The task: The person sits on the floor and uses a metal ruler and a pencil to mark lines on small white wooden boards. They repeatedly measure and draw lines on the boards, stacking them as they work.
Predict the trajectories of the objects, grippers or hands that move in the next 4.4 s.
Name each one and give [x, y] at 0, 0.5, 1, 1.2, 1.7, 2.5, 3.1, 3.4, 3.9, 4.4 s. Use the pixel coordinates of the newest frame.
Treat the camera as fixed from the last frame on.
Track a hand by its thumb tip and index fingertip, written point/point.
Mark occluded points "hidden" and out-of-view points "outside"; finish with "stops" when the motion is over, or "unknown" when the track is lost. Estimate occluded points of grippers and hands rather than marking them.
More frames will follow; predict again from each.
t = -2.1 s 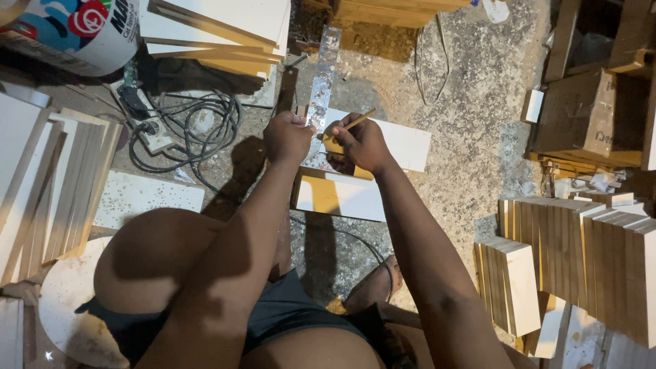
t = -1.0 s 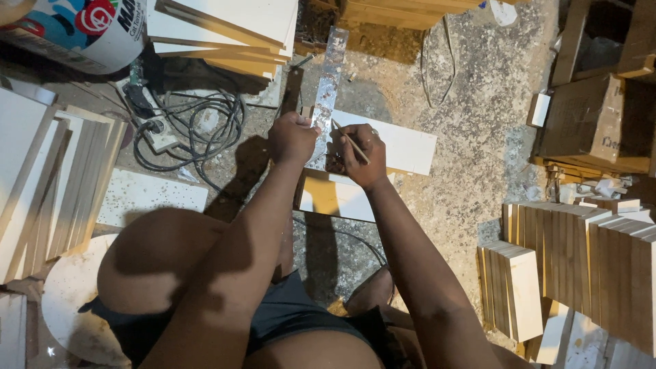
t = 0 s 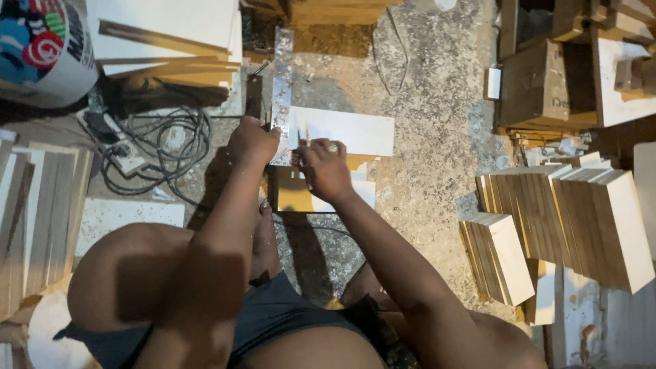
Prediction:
metal try square ruler: [281, 105] [317, 103] [530, 184] [572, 200] [588, 209] [600, 212] [589, 210] [590, 209] [594, 210] [583, 204]
wooden pencil: [309, 149] [334, 167] [529, 240] [569, 249] [585, 254] [593, 252] [576, 252] [578, 252] [584, 253] [574, 247]
small white wooden board: [326, 195] [326, 195] [326, 195] [325, 191] [314, 192] [357, 183] [327, 116] [331, 120] [338, 121] [343, 124]
left hand: [275, 130]/[258, 127] [311, 130]/[303, 130] [367, 202]/[366, 192] [339, 212]/[349, 179] [318, 208]/[340, 181] [361, 215]/[381, 165] [334, 148]/[357, 105] [371, 156]/[369, 101] [402, 165]/[400, 116] [283, 119]/[250, 116]
right hand: [302, 167]/[301, 151] [325, 174]/[327, 150] [497, 249]/[516, 222] [528, 260]/[558, 234] [545, 264]/[579, 237] [555, 260]/[588, 237] [541, 259]/[575, 238] [543, 260]/[577, 238] [548, 260]/[575, 238] [537, 256]/[564, 232]

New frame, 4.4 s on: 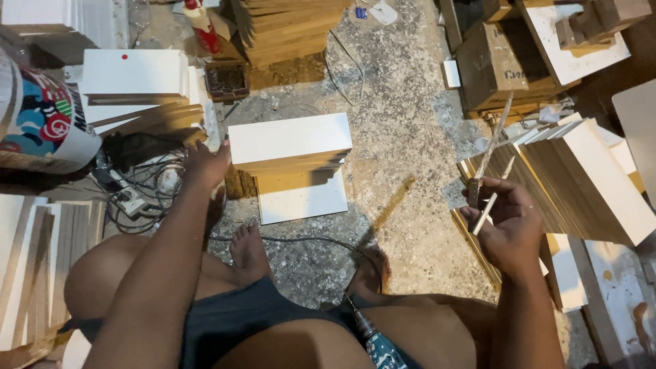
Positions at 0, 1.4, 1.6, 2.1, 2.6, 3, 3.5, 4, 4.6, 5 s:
metal try square ruler: [489, 152] [228, 123] [224, 126] [218, 124] stops
wooden pencil: [494, 196] [254, 169] [252, 170] [251, 168] [268, 160] [262, 157] [259, 127] [248, 127] [245, 128] [259, 138]
left hand: [227, 144]/[203, 148] [224, 147]/[221, 145] [214, 145]/[218, 141] stops
right hand: [464, 213]/[483, 184] [250, 174]/[247, 170] [246, 175]/[246, 170] [241, 179]/[243, 169] [250, 181]/[262, 160] [245, 177]/[256, 155] [248, 133]/[247, 136] [239, 136]/[240, 141] [236, 141]/[238, 146] [245, 139]/[246, 137]

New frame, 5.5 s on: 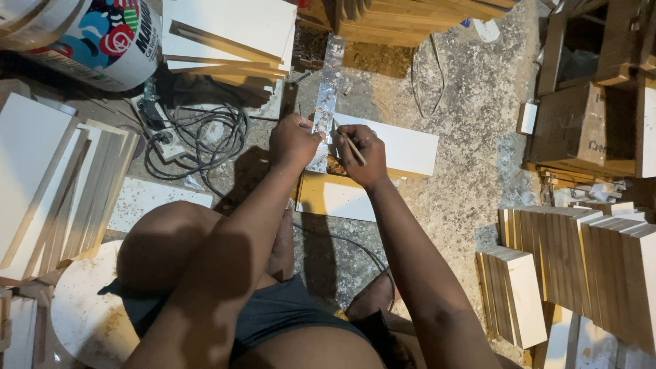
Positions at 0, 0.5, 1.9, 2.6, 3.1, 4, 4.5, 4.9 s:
metal try square ruler: [326, 106] [325, 108] [430, 143] [433, 142] stops
wooden pencil: [350, 142] [346, 160] [452, 207] [447, 199] [447, 194] [446, 164] [441, 158] [438, 154]
left hand: [318, 136]/[310, 129] [318, 138]/[310, 131] [397, 196]/[403, 176] [396, 195]/[404, 179] stops
right hand: [343, 138]/[342, 131] [331, 164]/[333, 146] [435, 188]/[455, 182] [431, 190]/[446, 178] [430, 185]/[444, 176] [432, 166]/[431, 170] [427, 163]/[426, 167] [425, 162]/[424, 168]

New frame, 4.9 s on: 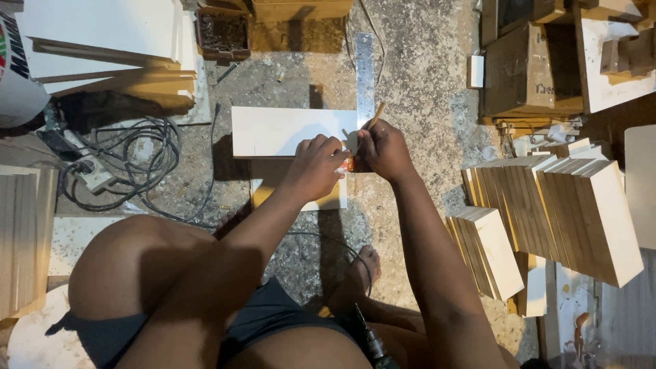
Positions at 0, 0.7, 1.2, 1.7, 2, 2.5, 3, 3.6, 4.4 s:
metal try square ruler: [365, 107] [368, 108] [368, 108] [367, 109] [367, 108] [369, 113] [399, 108] [149, 80] outside
wooden pencil: [373, 122] [375, 124] [378, 139] [374, 137] [374, 135] [429, 207] [531, 278] [523, 276] [516, 276]
left hand: [340, 175]/[344, 159] [341, 176]/[347, 159] [342, 177]/[346, 160] [340, 175]/[346, 160] [340, 176]/[346, 161] [342, 176]/[347, 159] [363, 176]/[364, 150] [203, 168]/[165, 110] [2, 163]/outside
right hand: [361, 133]/[363, 139] [362, 130]/[366, 134] [368, 132]/[370, 131] [368, 131]/[368, 130] [366, 127]/[367, 126] [415, 195]/[412, 191] [518, 258]/[514, 245] [504, 260]/[498, 250] [495, 261]/[494, 254]

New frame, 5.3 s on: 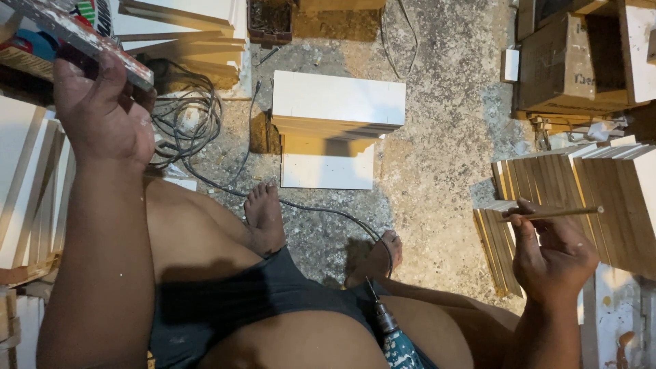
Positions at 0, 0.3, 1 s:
metal try square ruler: [77, 36] [64, 31] [44, 7]

